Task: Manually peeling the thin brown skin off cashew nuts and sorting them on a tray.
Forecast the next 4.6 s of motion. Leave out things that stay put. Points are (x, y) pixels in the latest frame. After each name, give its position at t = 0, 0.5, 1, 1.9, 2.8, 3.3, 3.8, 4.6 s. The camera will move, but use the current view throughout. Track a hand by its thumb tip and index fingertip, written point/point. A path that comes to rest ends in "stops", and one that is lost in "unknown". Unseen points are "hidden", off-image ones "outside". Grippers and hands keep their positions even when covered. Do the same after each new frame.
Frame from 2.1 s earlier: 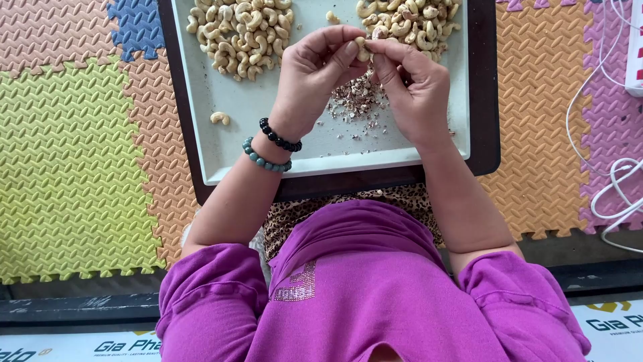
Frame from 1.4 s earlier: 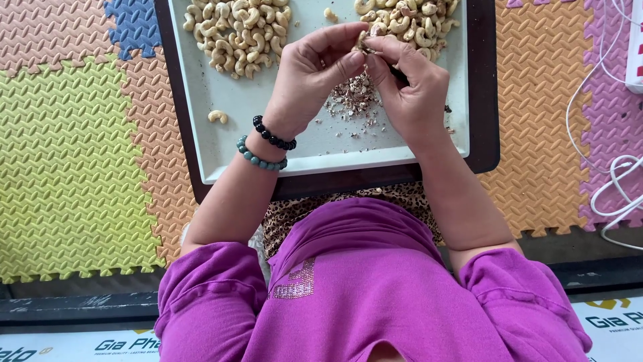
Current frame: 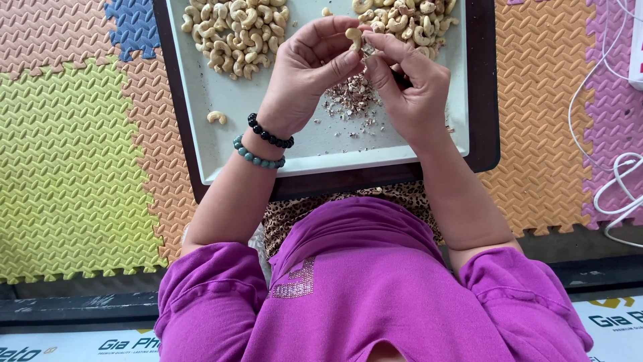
left hand: (353, 60)/(353, 22) (354, 58)/(345, 30) (356, 60)/(349, 28) (359, 67)/(358, 30) (359, 65)/(355, 24) (356, 61)/(354, 27) (360, 65)/(357, 36) (355, 67)/(347, 51)
right hand: (364, 64)/(369, 38) (366, 56)/(366, 40) (366, 57)/(368, 37) (369, 54)/(370, 39) (365, 61)/(373, 35) (365, 57)/(364, 42) (372, 46)/(371, 30) (365, 59)/(361, 35)

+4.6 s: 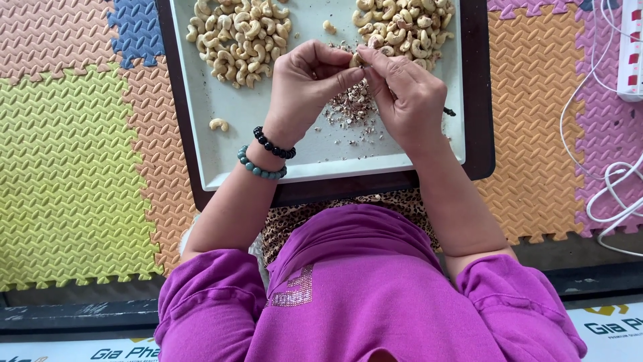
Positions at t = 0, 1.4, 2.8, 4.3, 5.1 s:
small black-handled peeling knife: (404, 87) (413, 74) (401, 84) stops
cashew nut: (330, 26) (348, 21) (362, 47) (356, 56) (355, 55)
left hand: (356, 77)/(348, 62) (343, 28)/(347, 11) (350, 53)/(359, 33) (349, 59)/(353, 41) (358, 80)/(358, 39)
right hand: (365, 70)/(362, 47) (387, 48)/(390, 28) (368, 69)/(369, 52) (365, 71)/(361, 53) (359, 77)/(366, 49)

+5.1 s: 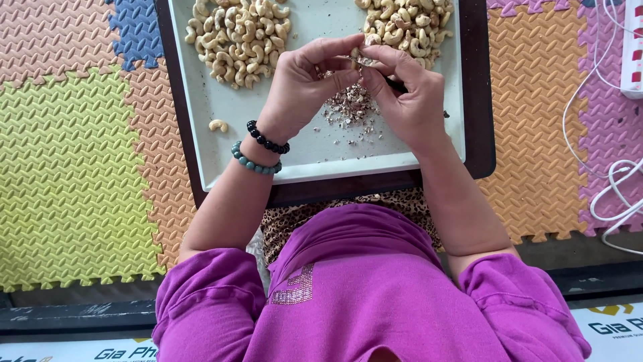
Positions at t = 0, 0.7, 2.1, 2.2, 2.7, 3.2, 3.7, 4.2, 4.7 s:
left hand: (358, 80)/(358, 39) (346, 65)/(360, 54) (360, 85)/(356, 50) (360, 86)/(356, 51) (359, 79)/(348, 54) (349, 71)/(349, 37) (353, 77)/(355, 47) stops
right hand: (359, 78)/(366, 49) (365, 69)/(361, 56) (357, 80)/(366, 52) (359, 77)/(365, 52) (366, 65)/(363, 51) (361, 76)/(358, 54) (355, 82)/(365, 52) (362, 72)/(360, 57) (360, 81)/(366, 57)

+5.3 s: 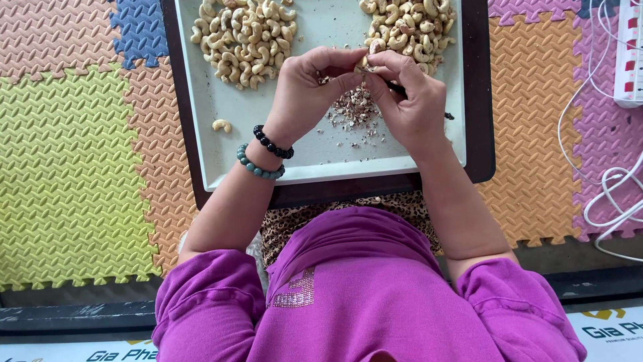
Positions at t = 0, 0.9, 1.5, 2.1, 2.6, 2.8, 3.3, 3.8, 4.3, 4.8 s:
small black-handled peeling knife: (401, 90) (403, 91) (403, 90) (428, 83) (429, 86) (425, 82) (403, 91) stops
cashew nut: (362, 63) (366, 62) (365, 62) (258, 27) hidden hidden hidden hidden hidden hidden
cashew nut: hidden hidden hidden hidden hidden (358, 12) (363, 58) stops
left hand: (361, 81)/(362, 56) (361, 82)/(362, 55) (353, 66)/(359, 58) (253, 31)/(251, 28) (354, 12)/(359, 4) (354, 19)/outside (358, 71)/(365, 44) (362, 76)/(368, 47) (361, 74)/(368, 44) (363, 77)/(367, 53)
right hand: (364, 81)/(375, 57) (363, 78)/(377, 50) (371, 74)/(374, 46) (402, 57)/(407, 37) (403, 60)/(411, 42) (398, 58)/(406, 36) (371, 77)/(374, 53) (377, 69)/(379, 54) (374, 74)/(378, 49) (370, 73)/(375, 46)

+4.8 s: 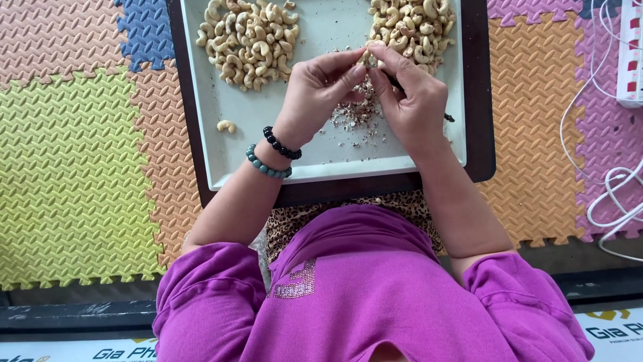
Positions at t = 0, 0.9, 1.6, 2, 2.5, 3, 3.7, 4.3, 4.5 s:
small black-handled peeling knife: (402, 88) (409, 92) (403, 92) (407, 93) (427, 77) (430, 79) (402, 89) stops
left hand: (362, 76)/(366, 52) (360, 72)/(366, 62) (348, 58)/(361, 70) (353, 63)/(359, 78) (288, 13)/outside unknown
right hand: (369, 72)/(373, 45) (376, 64)/(375, 47) (371, 78)/(374, 56) (375, 72)/(371, 57) (401, 53)/(404, 37) (404, 52)/(407, 37) (372, 74)/(370, 52) (370, 73)/(366, 57) (370, 69)/(368, 55)

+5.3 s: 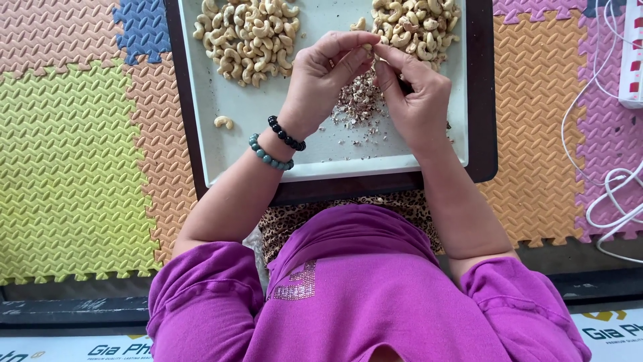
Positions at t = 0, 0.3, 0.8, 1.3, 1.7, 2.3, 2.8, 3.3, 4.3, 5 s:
small black-handled peeling knife: (405, 86) (404, 85) (414, 78) (410, 82) (414, 83) (413, 83) (409, 89) (408, 87) (410, 85) (428, 82)
cashew nut: (368, 50) (369, 47) (372, 44) (373, 46) (374, 51) (374, 46) (372, 51) (371, 57) (370, 52) (298, 19)
left hand: (365, 56)/(372, 39) (368, 57)/(373, 40) (362, 51)/(370, 32) (369, 64)/(373, 27) (367, 66)/(374, 47) (362, 60)/(373, 35) (368, 70)/(369, 38) (368, 72)/(369, 49) (370, 65)/(364, 63) (299, 33)/(299, 31)
right hand: (376, 67)/(377, 44) (377, 63)/(373, 46) (385, 55)/(383, 36) (379, 63)/(386, 34) (380, 59)/(380, 38) (384, 62)/(387, 38) (376, 71)/(383, 40) (379, 64)/(378, 49) (380, 60)/(380, 42) (403, 53)/(403, 39)

